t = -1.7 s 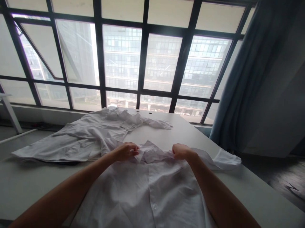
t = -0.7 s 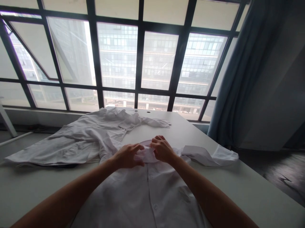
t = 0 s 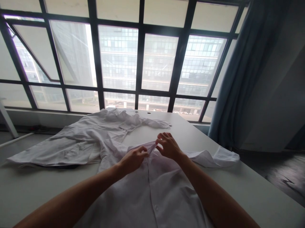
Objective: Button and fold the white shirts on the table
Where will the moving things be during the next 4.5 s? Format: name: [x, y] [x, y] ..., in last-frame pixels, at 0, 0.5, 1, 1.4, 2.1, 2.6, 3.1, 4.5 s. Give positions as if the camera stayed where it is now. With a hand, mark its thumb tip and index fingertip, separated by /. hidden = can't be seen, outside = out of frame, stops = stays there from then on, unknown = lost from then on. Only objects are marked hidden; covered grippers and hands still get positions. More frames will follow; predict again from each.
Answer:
left hand: [143, 155]/[149, 159] [150, 162]/[151, 162] [136, 145]/[136, 141] [135, 142]/[133, 142] [133, 144]/[133, 134] [131, 144]/[134, 139] [132, 143]/[132, 145] [133, 148]/[133, 136]
right hand: [157, 145]/[156, 145] [154, 145]/[153, 144] [156, 145]/[154, 141] [157, 143]/[154, 139] [155, 141]/[155, 143] [154, 145]/[154, 147] [155, 146]/[156, 148] [161, 140]/[160, 135]

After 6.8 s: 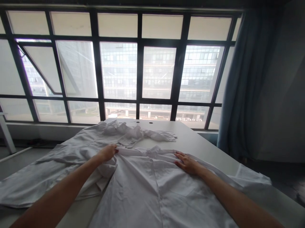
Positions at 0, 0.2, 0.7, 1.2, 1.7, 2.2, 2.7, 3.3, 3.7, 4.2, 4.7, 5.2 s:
white button-up shirt: [157, 190] [157, 191] [156, 195] [157, 197] [158, 200] [158, 206] [158, 207] [159, 207] [159, 206] stops
left hand: [117, 151]/[117, 151] [130, 156]/[130, 152] [148, 163]/[147, 165] [148, 162]/[149, 163] [154, 159]/[150, 165] [155, 159]/[150, 165] [155, 158]/[150, 165] [154, 156]/[150, 164] [155, 157]/[151, 164] [153, 157]/[149, 163] [153, 155]/[148, 163] [153, 158]/[151, 162]
right hand: [175, 162]/[174, 155] [167, 157]/[167, 156] [154, 161]/[154, 160] [152, 158]/[152, 160] [151, 160]/[152, 162] [152, 160]/[151, 161] [152, 160]/[151, 161] [151, 161]/[152, 162] [151, 161]/[150, 162] [151, 160]/[150, 162] [150, 160]/[149, 160] [152, 158]/[151, 161]

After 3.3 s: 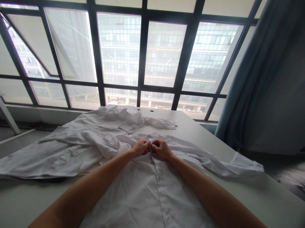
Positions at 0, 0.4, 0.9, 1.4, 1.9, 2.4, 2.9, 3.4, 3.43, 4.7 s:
left hand: [154, 141]/[151, 148] [155, 142]/[151, 148] [153, 142]/[149, 148] [153, 140]/[149, 147] [153, 143]/[151, 146] [148, 148]/[148, 146] [148, 148]/[149, 149] [152, 156]/[152, 160] [152, 156]/[152, 160] [153, 155]/[149, 159]
right hand: [151, 145]/[152, 146] [152, 146]/[150, 146] [151, 145]/[150, 146] [151, 144]/[149, 144] [152, 143]/[151, 145] [152, 145]/[151, 146] [150, 155]/[157, 158] [154, 155]/[155, 159] stops

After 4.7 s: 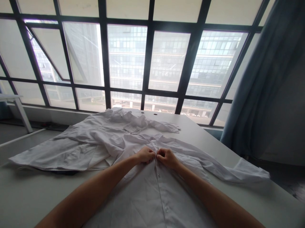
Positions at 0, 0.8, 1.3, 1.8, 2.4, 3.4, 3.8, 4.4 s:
white button-up shirt: [158, 186] [158, 187] [159, 188] [158, 188] [158, 187] [154, 167] [152, 158] [150, 160]
left hand: [156, 156]/[152, 159] [157, 154]/[153, 158] [157, 154]/[155, 157] [156, 156]/[155, 156] [156, 155]/[155, 156] [139, 137]/[135, 136] [136, 120]/[132, 118] [130, 135]/[128, 130]
right hand: [157, 156]/[157, 158] [157, 155]/[158, 158] [158, 153]/[159, 157] [159, 156]/[159, 158] [159, 156]/[159, 160] [171, 139]/[171, 139] [172, 121]/[172, 121] [167, 150]/[167, 143]

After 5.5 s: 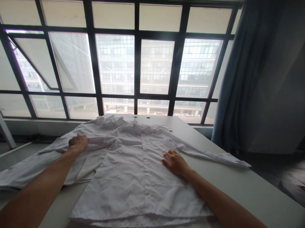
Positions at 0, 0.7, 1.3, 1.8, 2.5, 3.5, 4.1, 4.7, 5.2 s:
white button-up shirt: hidden [144, 170] [142, 166] [141, 171] [146, 171] [147, 176] [146, 165] [146, 168] [145, 169]
right hand: [163, 160]/[164, 156] [163, 160]/[164, 157] [138, 149]/[139, 145] [169, 155]/[170, 159] [183, 170]/[180, 168] [185, 206]/[192, 193] [169, 176]/[173, 178] [167, 176]/[170, 179] [158, 176]/[154, 169]

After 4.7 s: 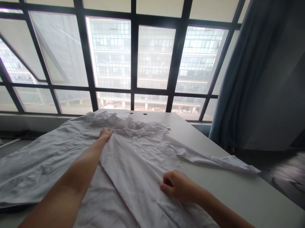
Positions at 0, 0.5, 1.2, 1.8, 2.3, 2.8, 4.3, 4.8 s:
white button-up shirt: [139, 174] [137, 176] [137, 180] [133, 190] [132, 193] [136, 185] [125, 204] [135, 197]
left hand: [113, 130]/[110, 133] [121, 136]/[120, 131] [119, 141]/[118, 135] [123, 165]/[123, 154] [113, 159]/[111, 150] [113, 159]/[111, 151] [109, 164]/[109, 181] [103, 175]/[107, 171]
right hand: [162, 187]/[166, 190] [151, 189]/[148, 178] [146, 213]/[142, 180] [142, 217]/[141, 182] [156, 182]/[153, 170] [210, 154]/[210, 156] [126, 170]/[132, 164] [169, 155]/[164, 152]

